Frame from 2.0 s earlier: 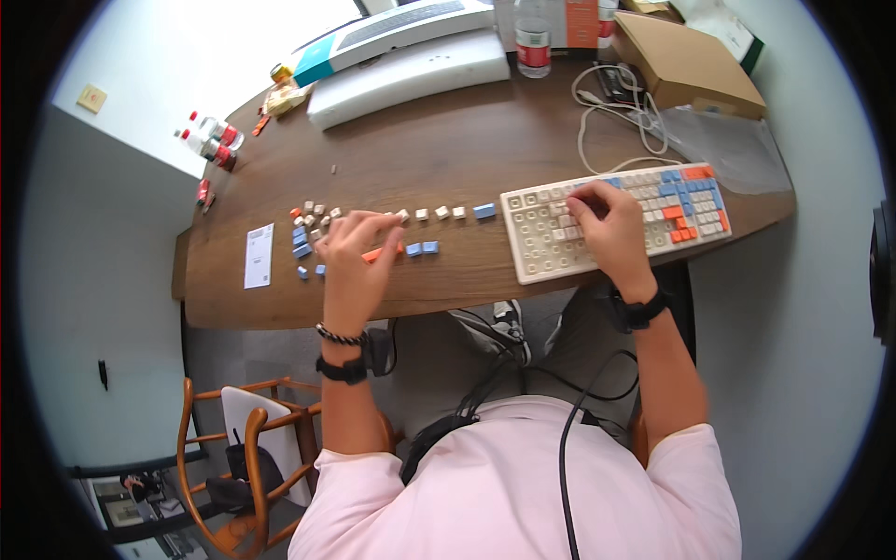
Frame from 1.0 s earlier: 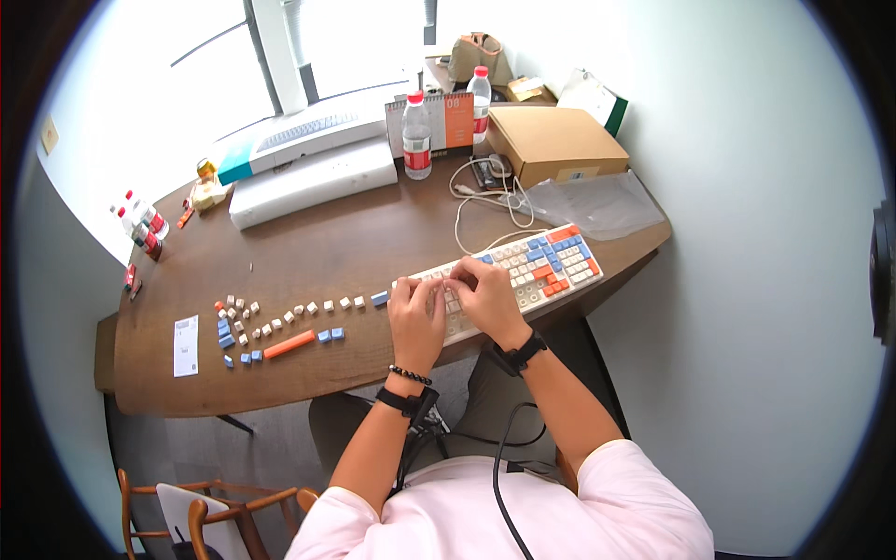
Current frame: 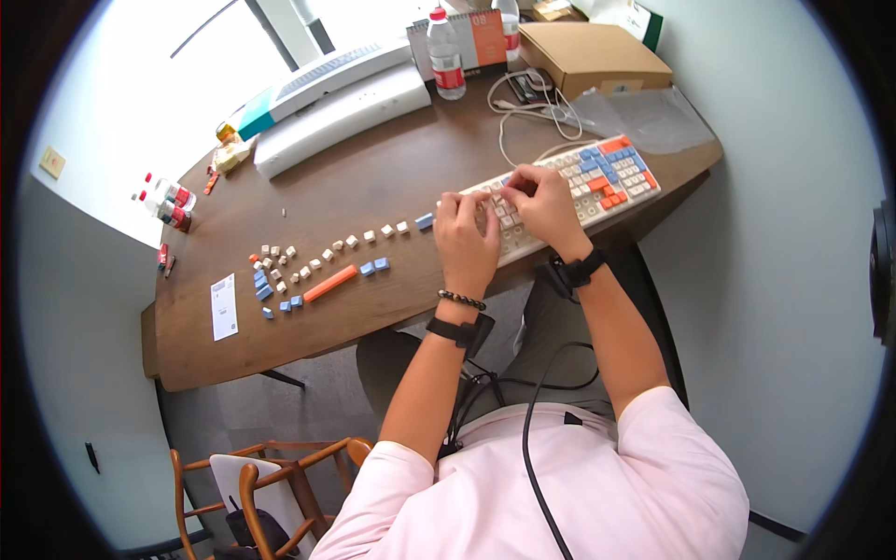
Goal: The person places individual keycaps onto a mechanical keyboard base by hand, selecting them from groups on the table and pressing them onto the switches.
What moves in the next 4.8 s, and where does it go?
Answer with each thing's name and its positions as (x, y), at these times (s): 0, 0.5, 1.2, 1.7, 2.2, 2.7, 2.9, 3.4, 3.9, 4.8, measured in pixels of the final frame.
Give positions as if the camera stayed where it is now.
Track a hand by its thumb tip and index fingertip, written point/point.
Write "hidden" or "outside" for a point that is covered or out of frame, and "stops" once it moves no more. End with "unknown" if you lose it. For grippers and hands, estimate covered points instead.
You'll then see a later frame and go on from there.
cream keycap: hidden (479, 200) (391, 221) (349, 227) (313, 233) (284, 238) stops
left hand: (488, 206)/(485, 198) (486, 200)/(482, 191) (390, 225)/(389, 211) (283, 239)/(283, 236) (282, 240)/(279, 234) (359, 228)/(358, 219) (434, 234)/(434, 225) (496, 202)/(491, 194) (498, 202)/(492, 196) (325, 216)/(321, 214)

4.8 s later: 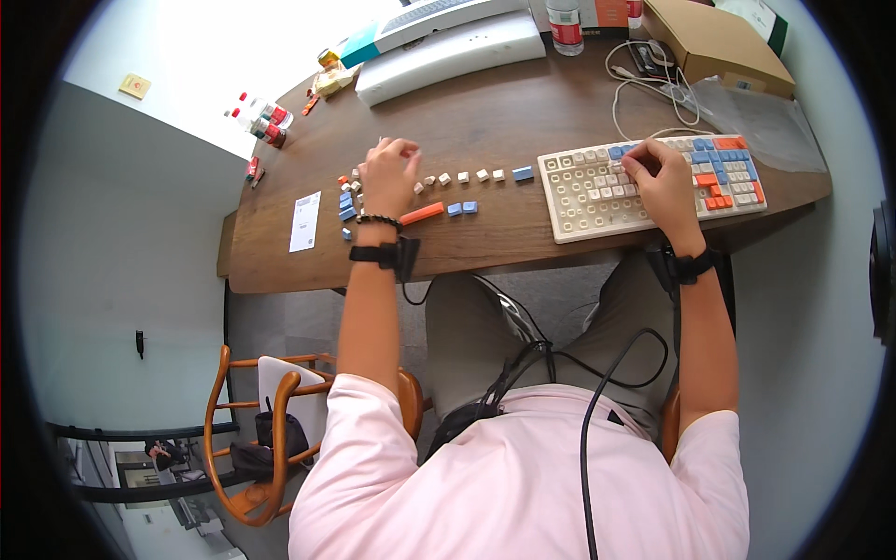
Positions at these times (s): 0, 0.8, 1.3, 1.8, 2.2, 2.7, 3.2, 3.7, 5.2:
cream keycap: hidden hidden hidden hidden (617, 164) (584, 152) (481, 151) (413, 157) (410, 156)
left hand: (424, 152)/(420, 149) (404, 163)/(402, 148) (581, 175)/(578, 165) (617, 171)/(610, 167) (618, 169)/(611, 164) (592, 151)/(585, 147) (408, 160)/(406, 160) (407, 152)/(404, 146) (631, 169)/(625, 165)
right hand: (626, 160)/(629, 163) (630, 160)/(633, 163) (632, 161)/(634, 161) (630, 157)/(631, 159) (633, 159)/(635, 160) (638, 158)/(642, 163) (636, 160)/(639, 164) (638, 160)/(640, 162) (645, 162)/(649, 168)

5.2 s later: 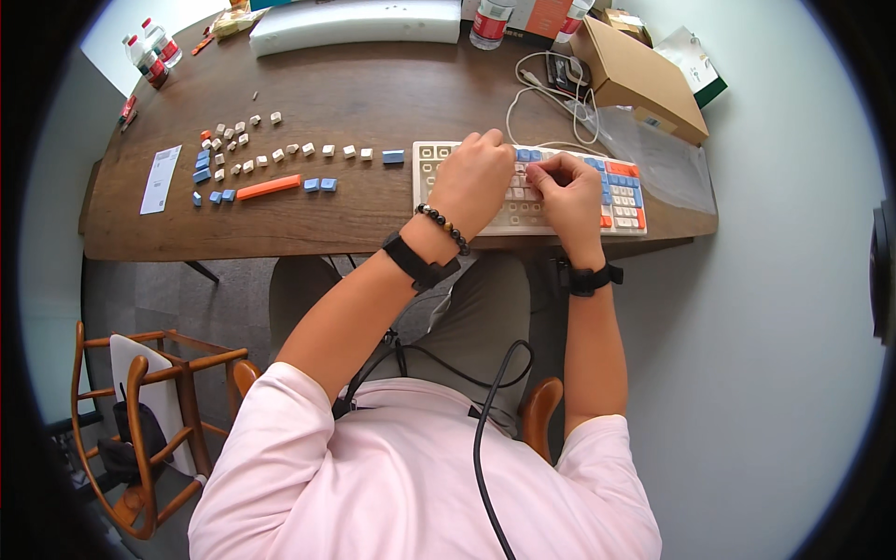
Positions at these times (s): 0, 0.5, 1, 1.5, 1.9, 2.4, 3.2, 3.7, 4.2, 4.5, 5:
cream keycap: hidden hidden hidden hidden (510, 164) (398, 111) (296, 109) stops
left hand: (510, 170)/(504, 164) (511, 169)/(504, 166) (509, 167)/(504, 164) (509, 165)/(503, 162) (510, 165)/(503, 160) (403, 114)/(399, 109) (293, 110)/(289, 102) (413, 143)/(412, 134) (520, 174)/(515, 165) stops
right hand: (527, 166)/(529, 173) (536, 166)/(538, 167) (524, 157)/(526, 158) (525, 157)/(526, 158) (524, 157)/(526, 162) (529, 160)/(531, 167) (525, 160)/(526, 165) (548, 157)/(550, 157) (534, 159)/(538, 163) (528, 162)/(531, 163) (535, 160)/(539, 166)

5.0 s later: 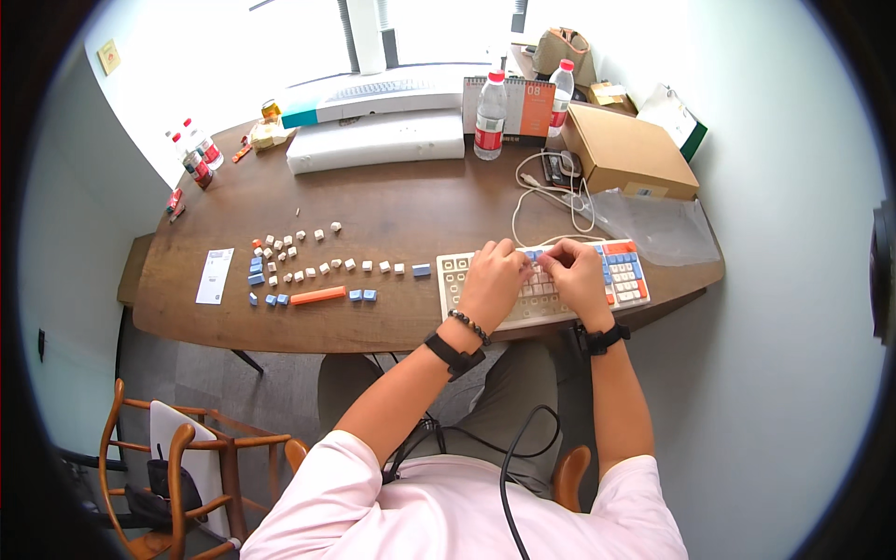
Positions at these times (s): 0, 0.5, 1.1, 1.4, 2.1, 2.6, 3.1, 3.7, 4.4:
cream keycap: hidden (528, 263) (347, 220) stops
left hand: (530, 271)/(524, 265) (530, 270)/(523, 263) (351, 220)/(347, 219) (349, 223)/(346, 221) (405, 243)/(403, 236) (534, 271)/(533, 261) (536, 262)/(533, 259) stops

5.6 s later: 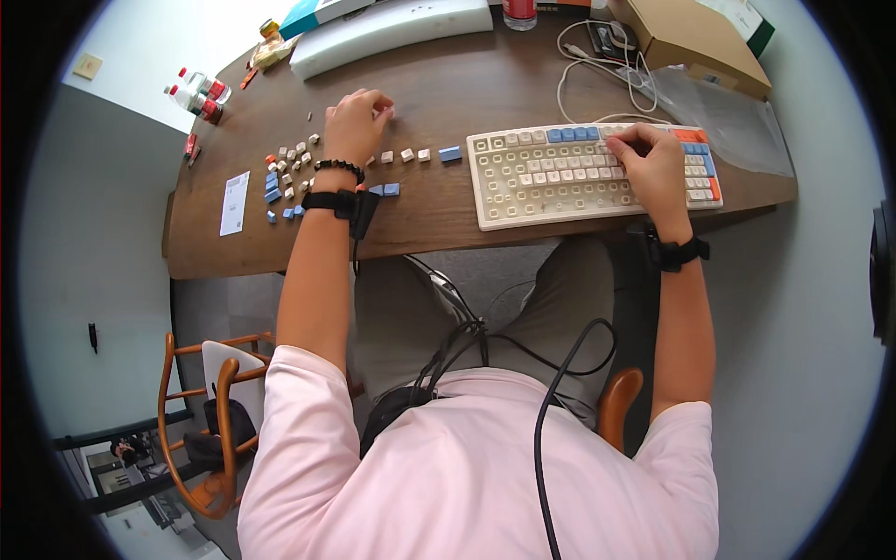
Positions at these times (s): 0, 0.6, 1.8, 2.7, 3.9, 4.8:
cream keycap: hidden hidden (596, 143) (392, 112) (406, 106) (406, 106)
left hand: (390, 109)/(386, 105) (383, 109)/(378, 103) (597, 152)/(590, 143) (404, 110)/(399, 106) (570, 153)/(566, 139) (617, 147)/(610, 143)
right hand: (611, 142)/(616, 143) (617, 138)/(618, 136) (619, 144)/(621, 141) (624, 146)/(626, 142) (641, 141)/(638, 140) (635, 142)/(637, 141)

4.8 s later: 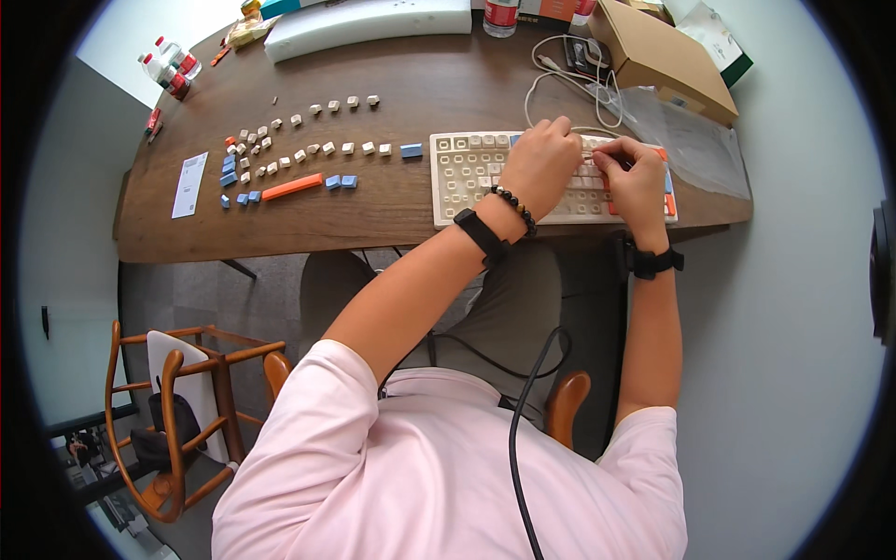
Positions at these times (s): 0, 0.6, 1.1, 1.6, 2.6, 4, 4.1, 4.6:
cream keycap: hidden hidden (580, 152) (412, 87) (395, 99) stops
left hand: (578, 157)/(571, 153) (577, 155)/(570, 150) (578, 149)/(571, 144) (417, 89)/(415, 85) (509, 126)/(510, 122) (581, 168)/(576, 153) (583, 174)/(579, 153) (596, 179)/(590, 152)
right hand: (596, 153)/(597, 153) (598, 153)/(598, 153) (599, 152)/(597, 154) (600, 156)/(598, 157) (615, 155)/(616, 153) (591, 150)/(591, 146) (591, 152)/(591, 149) (604, 147)/(603, 146)

